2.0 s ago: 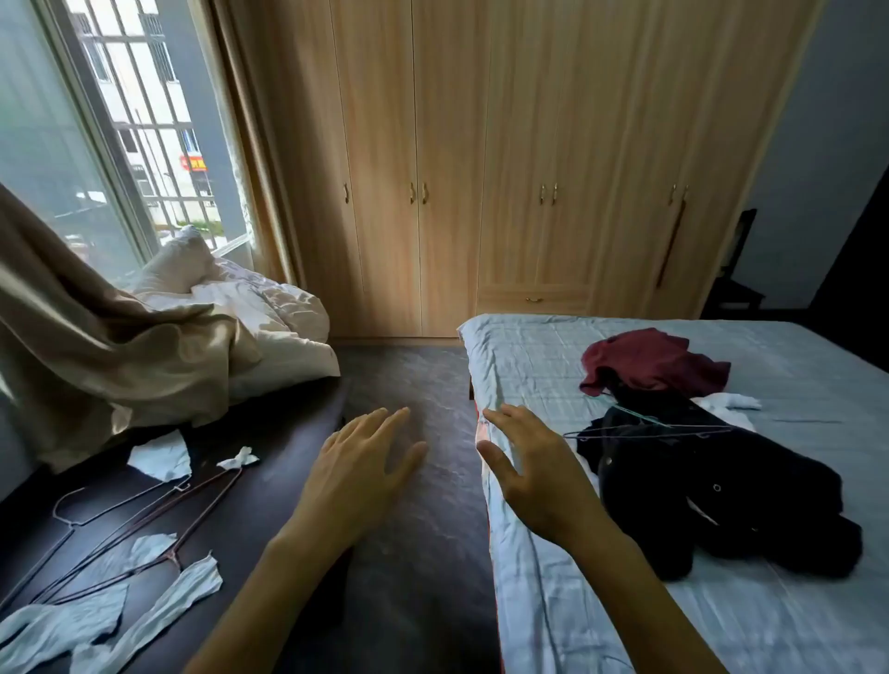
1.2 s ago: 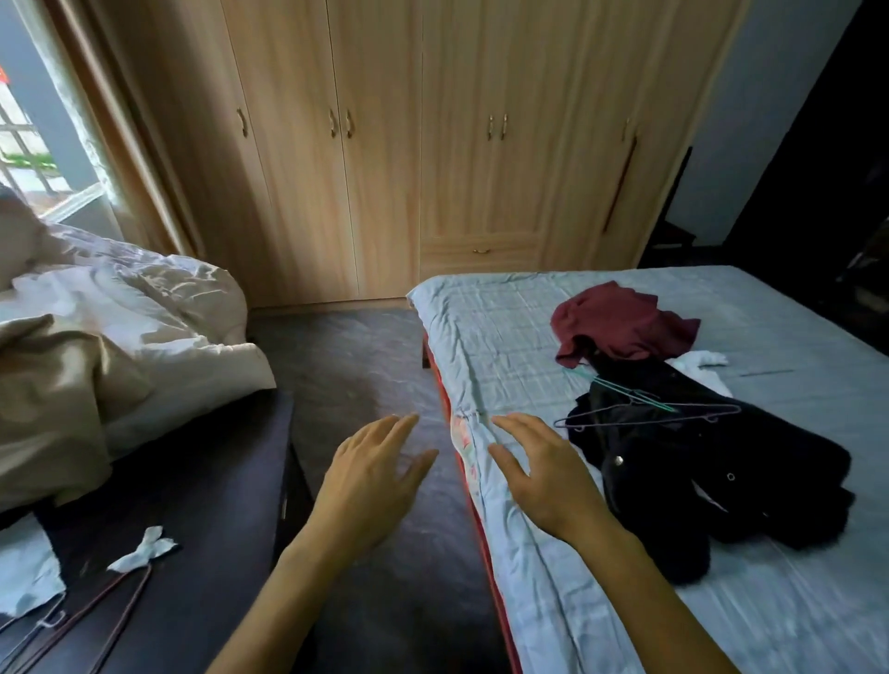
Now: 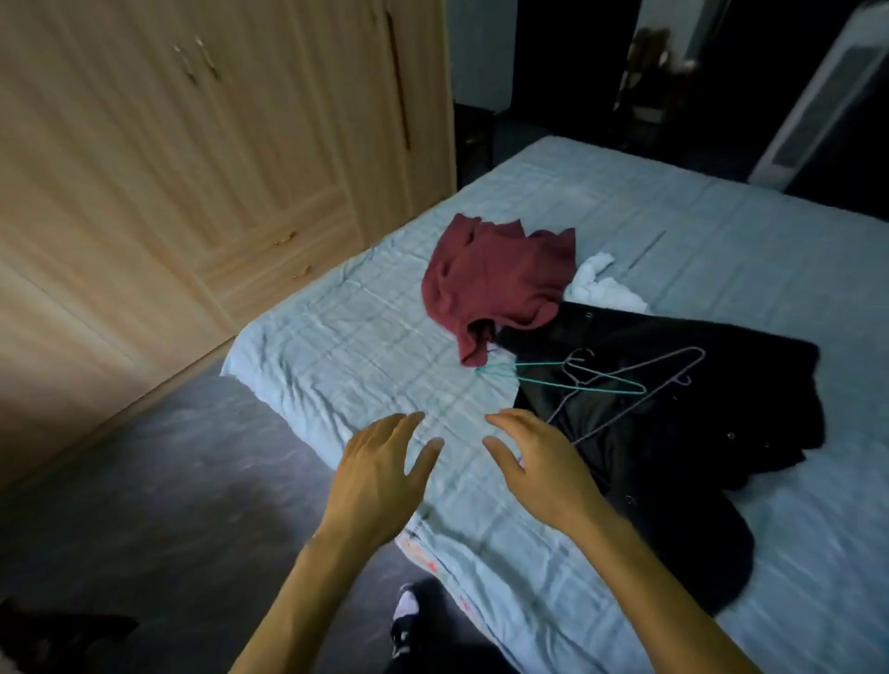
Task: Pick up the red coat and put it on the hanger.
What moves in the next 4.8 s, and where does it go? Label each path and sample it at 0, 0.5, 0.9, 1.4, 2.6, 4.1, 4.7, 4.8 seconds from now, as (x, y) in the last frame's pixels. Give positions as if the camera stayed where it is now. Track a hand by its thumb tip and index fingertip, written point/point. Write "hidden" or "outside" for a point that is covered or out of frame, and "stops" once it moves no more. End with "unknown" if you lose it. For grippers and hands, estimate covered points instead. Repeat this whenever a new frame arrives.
red coat: (496, 278) (496, 278) (496, 278) (496, 278) (495, 267) (518, 251) (507, 240) (506, 237)
green hanger: (563, 377) (563, 377) (563, 377) (563, 377) (572, 351) (666, 378) (611, 321) (610, 310)
left hand: (440, 439)/(423, 415) (492, 355)/(497, 351) (547, 344)/(545, 348) (537, 307)/(530, 309) (506, 303)/(507, 301) (557, 257)/(547, 264) (533, 238)/(526, 244) (530, 233)/(523, 241)
right hand: (485, 436)/(486, 416) (536, 384)/(545, 383) (579, 382)/(588, 377) (557, 336)/(563, 335) (593, 341)/(591, 345) (651, 350)/(634, 346) (642, 322)/(620, 307) (654, 312)/(633, 303)

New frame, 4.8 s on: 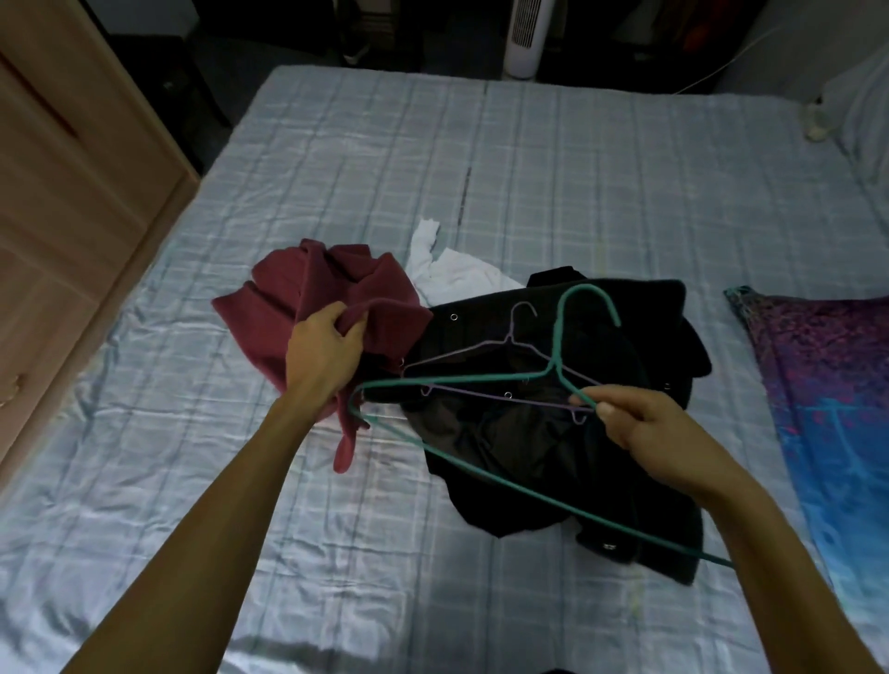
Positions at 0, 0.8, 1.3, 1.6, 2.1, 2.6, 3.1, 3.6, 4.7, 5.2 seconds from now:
red coat: (317, 300) (330, 365) (439, 394) (508, 387) (585, 458) (434, 490) (396, 454) (391, 449) (406, 447) (420, 436)
green hanger: (549, 424) (456, 232) outside outside outside (746, 462) (648, 535) (563, 454) (588, 348) (571, 342)
left hand: (362, 316)/(358, 331) (447, 260)/(437, 276) (423, 284)/(436, 232) (391, 310)/(404, 313) (468, 204)/(474, 217) (412, 261)/(419, 282) (317, 218)/(321, 218) (364, 234)/(381, 231) (520, 301)/(484, 236) (505, 284)/(460, 227)
right hand: (602, 403)/(573, 401) (423, 325)/(472, 272) (673, 201)/(680, 219) outside outside (742, 414)/(732, 379) (759, 423)/(648, 473) (574, 396)/(536, 435) (472, 442)/(470, 441) (515, 430)/(531, 387)

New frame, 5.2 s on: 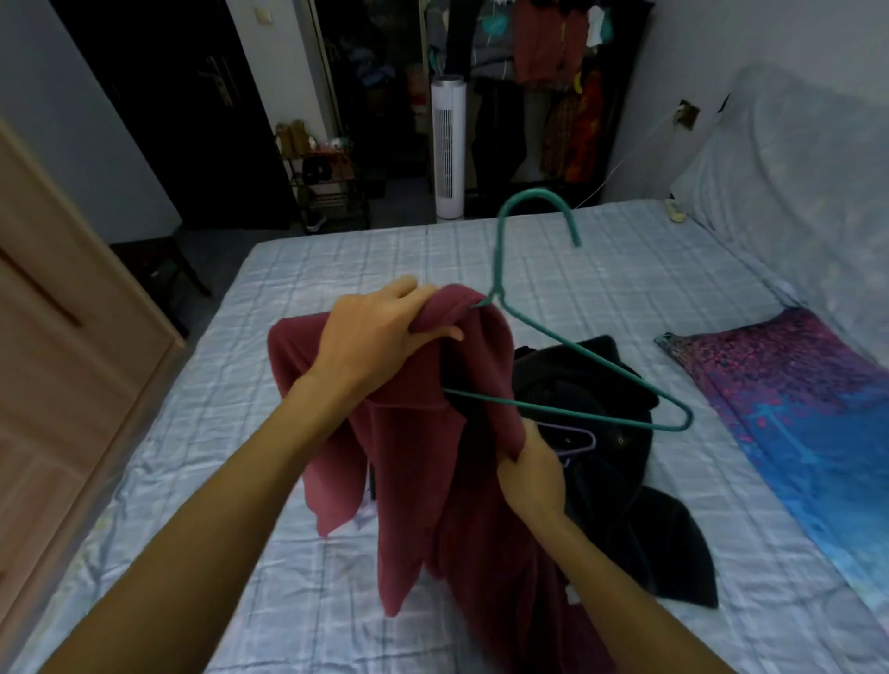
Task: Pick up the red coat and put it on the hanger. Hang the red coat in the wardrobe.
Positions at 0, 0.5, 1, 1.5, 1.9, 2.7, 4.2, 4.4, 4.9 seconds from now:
red coat: (431, 466) (480, 430) (473, 426) (499, 362) (542, 333) (416, 367) hidden hidden hidden
green hanger: (507, 354) (455, 344) (488, 190) (487, 122) outside outside hidden hidden hidden
left hand: (461, 328)/(429, 306) (370, 307)/(396, 269) (430, 265)/(443, 224) (431, 156)/(429, 119) (484, 122)/(485, 139) (138, 87)/(90, 118) unknown
right hand: (502, 455)/(506, 420) (659, 299)/(659, 278) (485, 344)/(467, 298) (637, 171)/(617, 170) (710, 83)/(689, 70) (491, 81)/(464, 58) unknown

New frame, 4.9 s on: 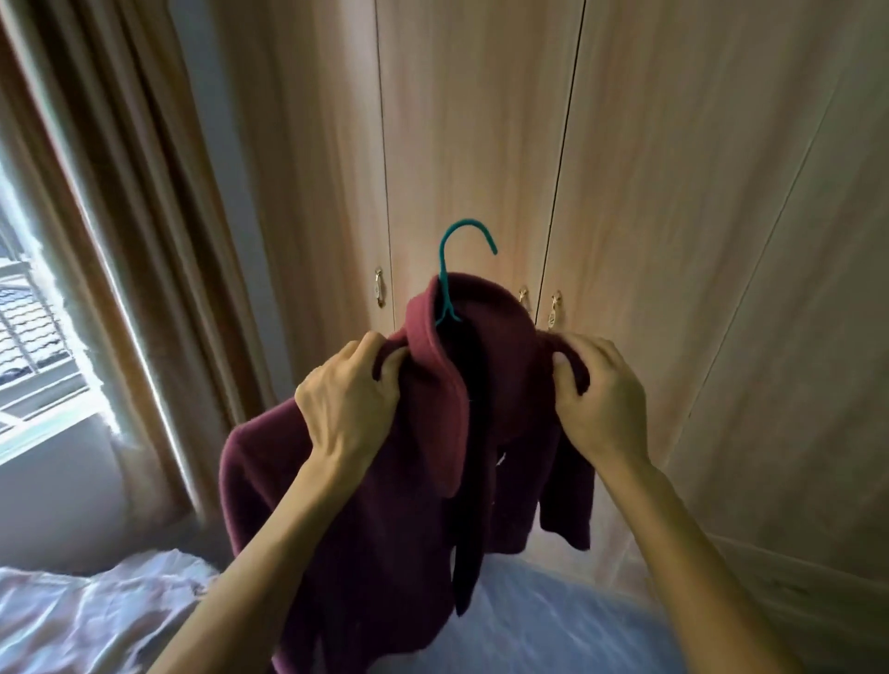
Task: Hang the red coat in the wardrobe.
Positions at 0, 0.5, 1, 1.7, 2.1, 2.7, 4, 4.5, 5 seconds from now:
red coat: (410, 479) (370, 402) (434, 352) (434, 332) (411, 349) (453, 380) (609, 389) (648, 329) (626, 272)
green hanger: (447, 308) (417, 297) (463, 279) (463, 276) (455, 284) (539, 275) (676, 222) (663, 178) (719, 147)
wooden wardrobe door with right hinges: (653, 264) (653, 264) (653, 264) (564, 229) (573, 261) (684, 295) outside stops
wooden wardrobe door with left hinges: (468, 195) (468, 195) (468, 195) (468, 195) (468, 195) (468, 195) (468, 195) (468, 195) (476, 145)
left hand: (398, 347)/(381, 358) (376, 313)/(361, 322) (433, 292)/(421, 301) (438, 285)/(426, 296) (426, 295)/(413, 303) (497, 301)/(484, 306) (619, 286)/(615, 283) (664, 278)/(641, 271) (594, 201)/(589, 180)
right hand: (560, 353)/(557, 331) (487, 337)/(489, 332) (539, 311)/(548, 311) (550, 313)/(556, 313) (537, 338)/(567, 351) (610, 390)/(678, 362) (623, 259)/(625, 299) (645, 225)/(648, 228) (677, 202)/(682, 213)

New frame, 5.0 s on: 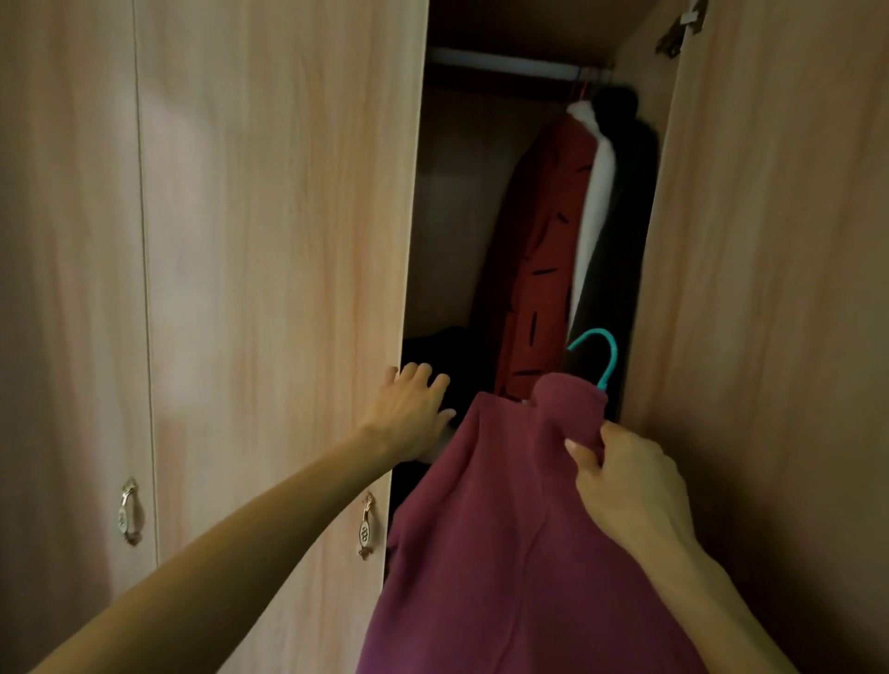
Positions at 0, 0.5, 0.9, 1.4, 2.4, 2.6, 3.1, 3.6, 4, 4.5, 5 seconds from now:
red coat: (521, 549) (488, 487) (479, 512) (458, 601) (426, 303) (457, 258) (532, 192) (550, 174) (555, 187) (545, 199) (522, 242)
green hanger: (607, 368) (536, 321) (510, 328) (493, 337) (439, 69) (464, 52) (545, 38) (564, 61) (553, 83) (548, 86) (514, 107)
wooden wardrobe door with left hinges: (275, 333) (272, 297) (273, 309) (133, 311) outside outside hidden hidden hidden hidden hidden
left hand: (453, 403)/(443, 372) (423, 380)/(397, 357) (393, 401)/(383, 371) (171, 484)/(167, 424) (380, 173)/(375, 167) (410, 132)/(412, 126) (487, 102)/(486, 106) (496, 125)/(498, 129) (504, 143)/(505, 150) (486, 140)/(488, 145) (434, 168)/(440, 158)
right hand: (568, 434)/(580, 453) (512, 378)/(519, 395) (488, 389)/(501, 405) (460, 408)/(474, 424) (436, 151)/(452, 157) (466, 126)/(476, 124) (542, 81)/(546, 71) (563, 84)/(561, 82) (552, 99)/(550, 98) (528, 121)/(540, 98) (466, 162)/(472, 148)

